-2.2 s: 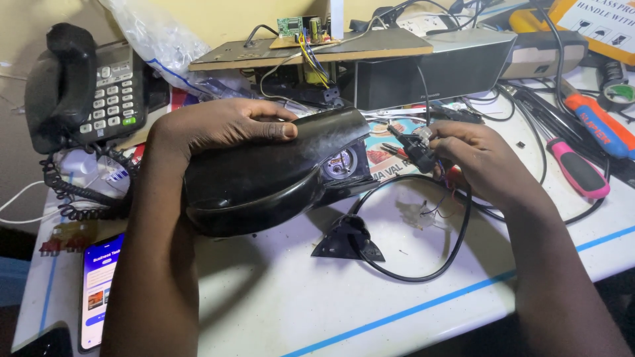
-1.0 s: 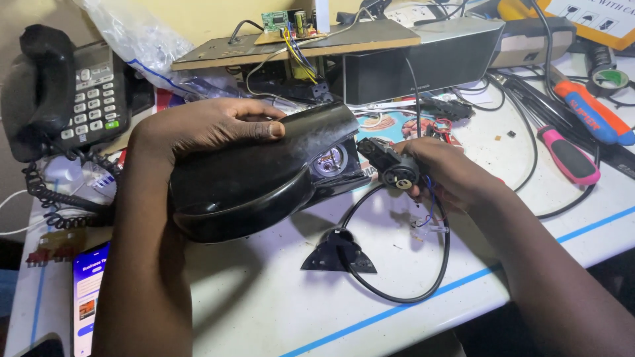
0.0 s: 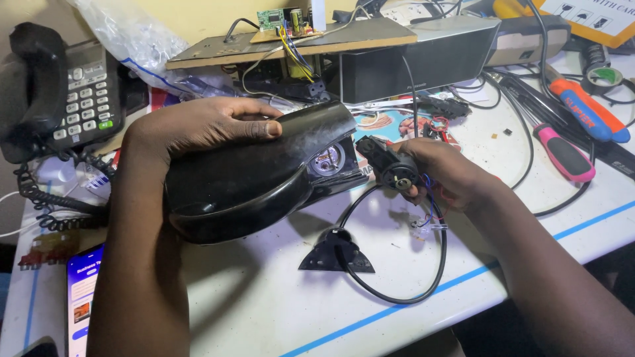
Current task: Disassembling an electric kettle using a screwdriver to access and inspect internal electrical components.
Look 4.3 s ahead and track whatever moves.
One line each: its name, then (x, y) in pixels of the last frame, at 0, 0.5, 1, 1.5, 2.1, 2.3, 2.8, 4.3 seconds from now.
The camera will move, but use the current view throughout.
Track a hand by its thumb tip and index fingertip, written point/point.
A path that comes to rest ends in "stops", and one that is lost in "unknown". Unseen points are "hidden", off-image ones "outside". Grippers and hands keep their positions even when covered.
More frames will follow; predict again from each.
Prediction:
black electric kettle body: (253, 175) (253, 174) (253, 174) (254, 173) (254, 169) (255, 170) (297, 235) (252, 170)
kettle switch assembly with wires and cord: (390, 165) (391, 165) (388, 163) (387, 161) (387, 159) (386, 156) (386, 155) (409, 134)
left hand: (281, 127)/(280, 114) (281, 127)/(280, 113) (282, 128)/(281, 113) (282, 126)/(281, 112) (282, 126)/(282, 109) (282, 124)/(281, 97) (345, 194)/(359, 152) (405, 153)/(421, 95)
right hand: (397, 160)/(385, 174) (398, 158)/(388, 176) (399, 153)/(386, 172) (397, 152)/(380, 172) (398, 149)/(379, 169) (399, 148)/(379, 168) (394, 140)/(392, 166) (396, 139)/(387, 152)

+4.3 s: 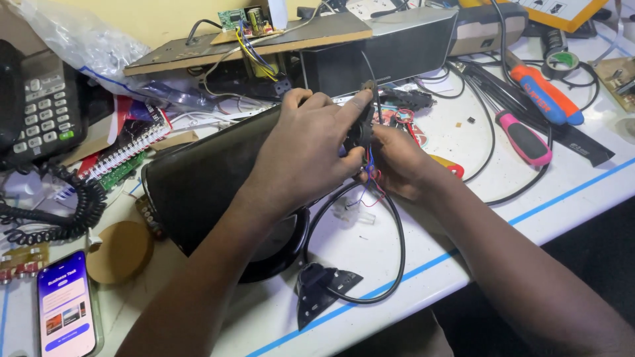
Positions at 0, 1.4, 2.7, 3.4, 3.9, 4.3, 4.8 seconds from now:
kettle switch assembly with wires and cord: (363, 129) (327, 125) (347, 134) (323, 116) (341, 149) (346, 131) (319, 120)
left hand: (357, 149)/(368, 91) (329, 153)/(339, 116) (355, 156)/(333, 148) (322, 138)/(332, 110) (341, 161)/(360, 136) (339, 163)/(368, 139) (314, 144)/(320, 111)
right hand: (356, 134)/(347, 147) (346, 129)/(341, 141) (345, 148)/(340, 154) (351, 134)/(334, 127) (343, 132)/(327, 135) (345, 140)/(329, 131) (338, 151)/(335, 155)

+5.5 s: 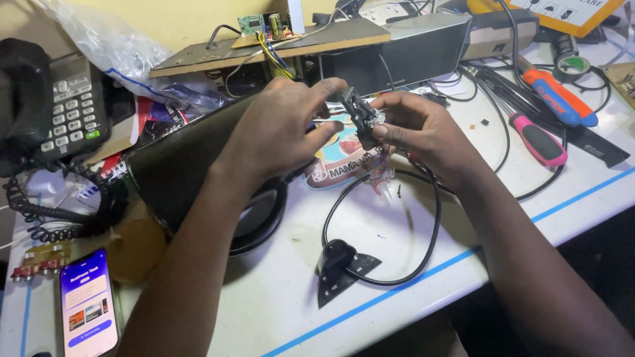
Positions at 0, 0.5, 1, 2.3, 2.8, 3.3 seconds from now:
kettle switch assembly with wires and cord: (363, 119) (350, 145) (327, 203) (323, 196) stops
left hand: (340, 127)/(344, 81) (325, 130)/(335, 118) (322, 209)/(322, 204) (293, 219)/(319, 186) (296, 220)/(319, 187) (294, 213)/(311, 183)
right hand: (375, 133)/(370, 112) (365, 150)/(350, 141) (331, 195)/(325, 183) (321, 25)/(313, 20) (318, 26)/(311, 21) (317, 24)/(310, 24)

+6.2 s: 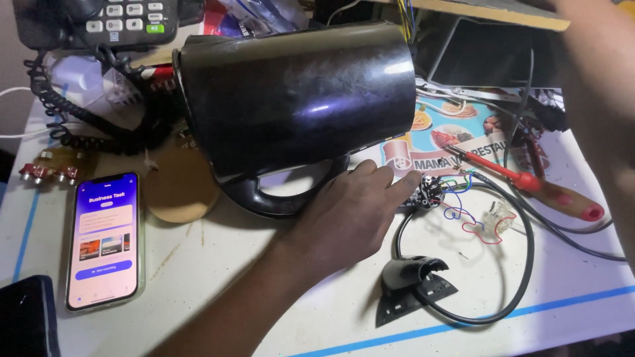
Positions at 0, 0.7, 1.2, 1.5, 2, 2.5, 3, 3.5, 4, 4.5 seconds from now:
kettle switch assembly with wires and cord: (425, 192) (430, 193) (433, 192) (427, 191) (428, 198) (437, 205) (434, 205) (424, 205) stops
left hand: (389, 201)/(419, 175) (394, 203)/(423, 172) (394, 202)/(423, 173) (384, 200)/(419, 175) (374, 211)/(417, 184) (399, 219)/(429, 186) (397, 217)/(426, 186) (414, 242)/(411, 188) (402, 214)/(419, 181) (413, 242)/(412, 188)

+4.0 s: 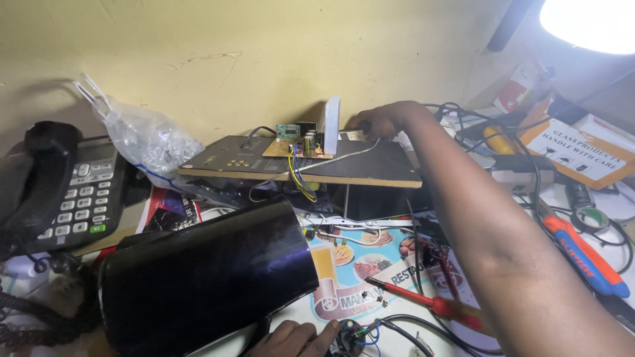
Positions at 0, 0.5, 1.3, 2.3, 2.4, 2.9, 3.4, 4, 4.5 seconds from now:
kettle switch assembly with wires and cord: (346, 337) (347, 338) (347, 336) (344, 343) (343, 345) (344, 345) (343, 346) (340, 353) outside
left hand: (328, 352)/(336, 318) outside/(336, 320) outside/(336, 320) (311, 356)/(331, 323) outside/(329, 323) outside/(327, 326) outside/(327, 325) outside/(328, 333) outside/(326, 349)
right hand: (369, 137)/(348, 131) (379, 135)/(361, 125) (375, 136)/(369, 121) (376, 142)/(364, 135) (377, 140)/(363, 135) (377, 140)/(364, 135) (374, 141)/(365, 138) (374, 138)/(360, 141) (392, 165)/(374, 147)

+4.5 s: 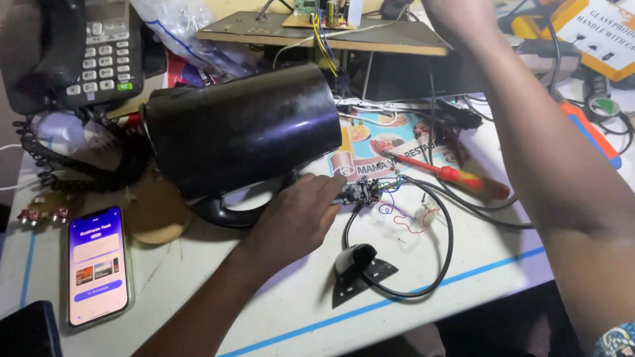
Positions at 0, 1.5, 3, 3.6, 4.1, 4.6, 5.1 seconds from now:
kettle switch assembly with wires and cord: (359, 192) (355, 175) (363, 175) stops
left hand: (339, 206)/(348, 184) (329, 192)/(345, 162) (332, 195)/(349, 174) (315, 202)/(351, 173) (322, 196)/(346, 176) (322, 192)/(347, 172) (330, 191)/(348, 171)
right hand: (418, 29)/(401, 9) (437, 91)/(418, 98) (380, 167)/(372, 162) stops

